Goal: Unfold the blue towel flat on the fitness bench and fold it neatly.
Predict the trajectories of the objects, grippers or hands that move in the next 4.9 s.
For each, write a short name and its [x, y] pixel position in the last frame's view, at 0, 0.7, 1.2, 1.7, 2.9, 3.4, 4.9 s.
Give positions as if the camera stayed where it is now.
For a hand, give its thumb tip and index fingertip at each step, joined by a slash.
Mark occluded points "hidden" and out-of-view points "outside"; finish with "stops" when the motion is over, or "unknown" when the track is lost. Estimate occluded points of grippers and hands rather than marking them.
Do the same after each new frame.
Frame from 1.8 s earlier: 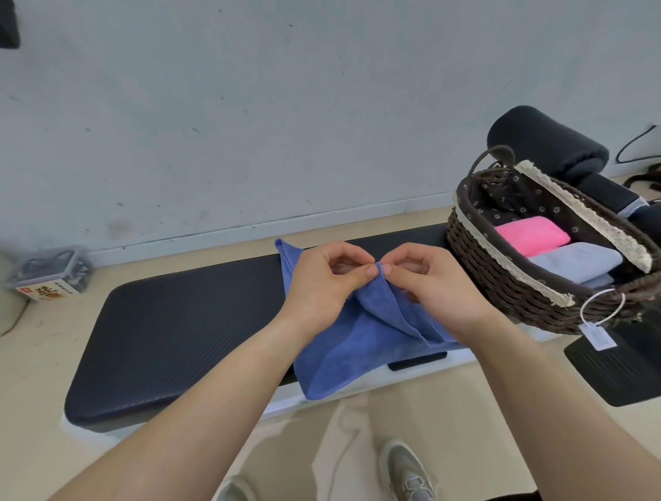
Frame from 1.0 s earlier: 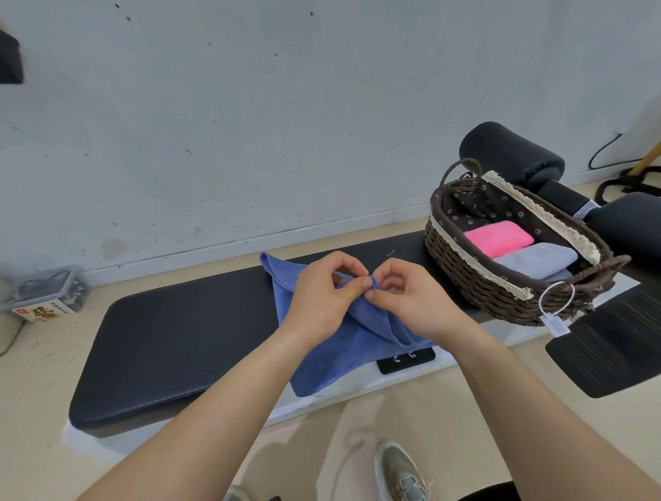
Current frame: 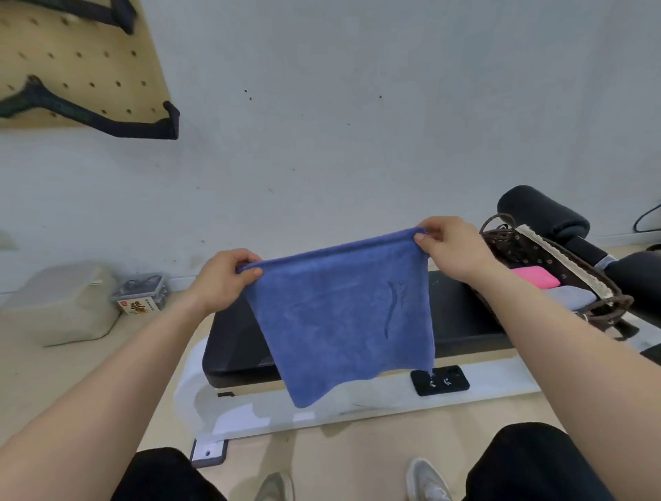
blue towel: [346, 310] [332, 297] [331, 300] [331, 312] [332, 313] [333, 325] [346, 322]
left hand: [258, 272]/[262, 273] [262, 233]/[264, 240] [267, 274]/[273, 275] [259, 332]/[268, 326] [320, 308]/[313, 286] [301, 314]/[292, 296] [345, 285]/[344, 274]
right hand: [420, 235]/[413, 242] [392, 236]/[390, 240] [393, 276]/[391, 272] [403, 324]/[396, 322] [341, 309]/[352, 286] [358, 317]/[371, 293] [374, 323]/[373, 309]

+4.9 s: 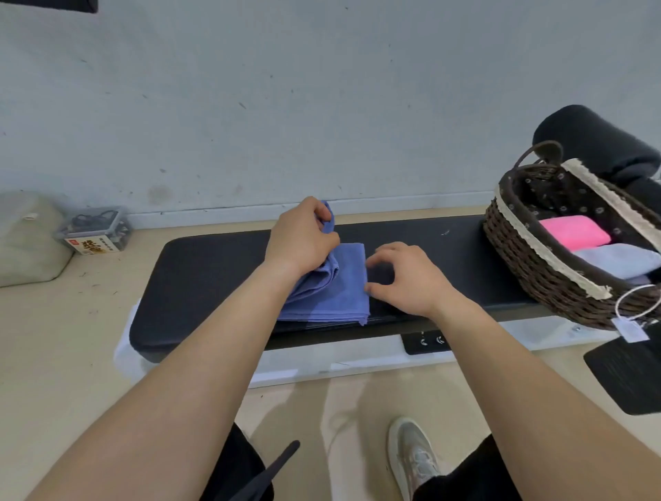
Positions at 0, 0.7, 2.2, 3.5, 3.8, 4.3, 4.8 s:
blue towel: [328, 284] [332, 288] [320, 276] [323, 286] [324, 297] [319, 302] [308, 310]
left hand: [328, 234]/[328, 219] [355, 249]/[363, 247] [301, 256]/[298, 238] [278, 273]/[286, 259] [283, 298]/[284, 288] [289, 318]/[289, 310] [309, 251]/[299, 270]
right hand: [366, 286]/[365, 266] [381, 264]/[375, 253] [342, 253]/[348, 212] [362, 268]/[355, 254] [370, 292]/[364, 279] [341, 285]/[347, 284] [320, 313]/[322, 270]

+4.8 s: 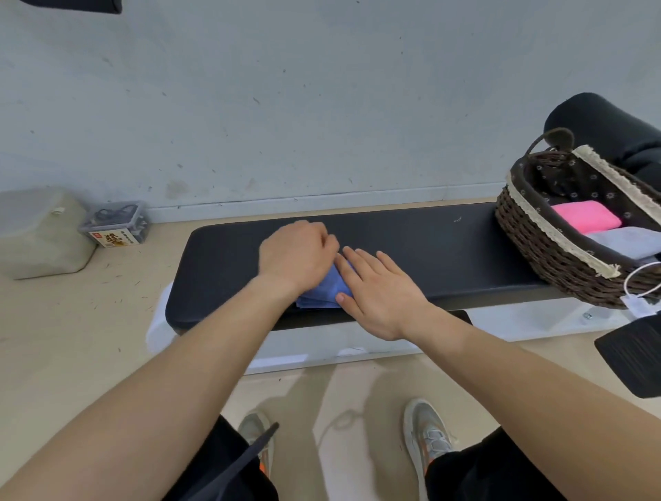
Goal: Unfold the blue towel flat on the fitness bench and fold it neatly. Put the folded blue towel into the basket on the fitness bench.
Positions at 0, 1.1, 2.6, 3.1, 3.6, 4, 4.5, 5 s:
blue towel: [328, 289] [346, 294] [624, 150] [573, 175] [555, 194] [553, 196] [554, 195] [561, 193]
left hand: [329, 234]/[320, 252] [337, 251]/[328, 236] [582, 147]/[579, 125] [548, 152]/[550, 148] [545, 169]/[545, 169] [546, 168]/[545, 170] [527, 178]/[533, 197] [540, 175]/[548, 190]
right hand: [340, 291]/[341, 254] [355, 257]/[357, 242] [658, 152]/outside [603, 162]/[604, 152] [582, 176]/[572, 176] [581, 171]/[573, 179] [597, 193]/[554, 192] [607, 193]/[562, 174]

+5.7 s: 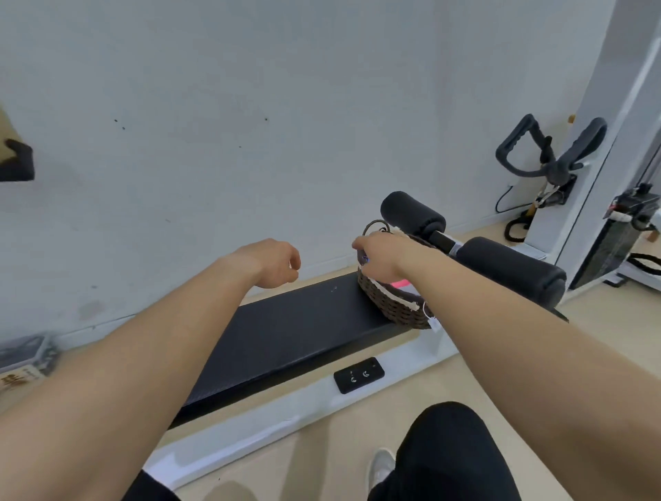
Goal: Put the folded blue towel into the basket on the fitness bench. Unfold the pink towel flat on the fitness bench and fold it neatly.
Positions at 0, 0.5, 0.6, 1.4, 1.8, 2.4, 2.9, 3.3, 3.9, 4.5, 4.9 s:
left hand: [294, 270]/[298, 266] [244, 301]/[248, 288] [241, 299]/[245, 285] [83, 204]/[84, 215] outside unknown
right hand: [372, 261]/[359, 249] [306, 293]/[300, 272] [298, 294]/[296, 279] [171, 155]/[187, 168] outside unknown

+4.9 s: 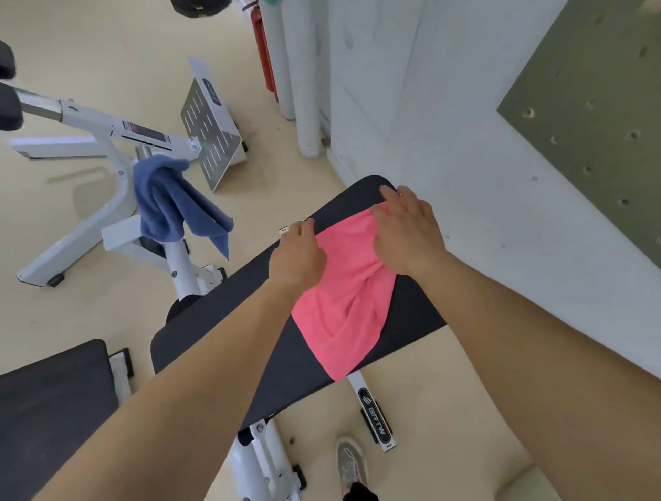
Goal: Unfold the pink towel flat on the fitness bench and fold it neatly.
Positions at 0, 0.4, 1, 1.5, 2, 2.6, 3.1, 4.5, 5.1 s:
pink towel: [348, 287] [353, 306] [389, 474] outside hidden hidden hidden hidden hidden
left hand: [315, 249]/[309, 224] [328, 273]/[324, 279] [305, 439]/[257, 443] unknown
right hand: [386, 233]/[379, 207] [407, 243]/[399, 244] outside unknown

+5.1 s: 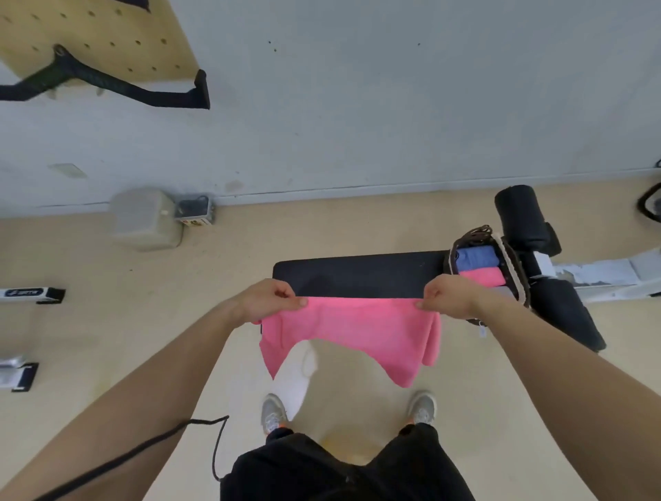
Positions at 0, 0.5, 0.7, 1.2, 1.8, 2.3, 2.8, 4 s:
pink towel: [353, 326] [345, 305] [351, 289] [349, 291] [350, 308] [356, 300] [364, 294] [363, 289]
left hand: [307, 303]/[291, 308] [309, 269]/[298, 277] [314, 257]/[306, 265] [307, 259]/[304, 255] [323, 320]/[317, 310] [392, 279]/[395, 275] [412, 264]/[417, 264] [430, 268]/[431, 252]
right hand: [417, 305]/[436, 312] [388, 265]/[397, 271] [383, 251]/[391, 255] [383, 251]/[387, 246] [377, 324]/[379, 310] [421, 301]/[424, 296] [425, 290]/[424, 290] [414, 296]/[427, 282]

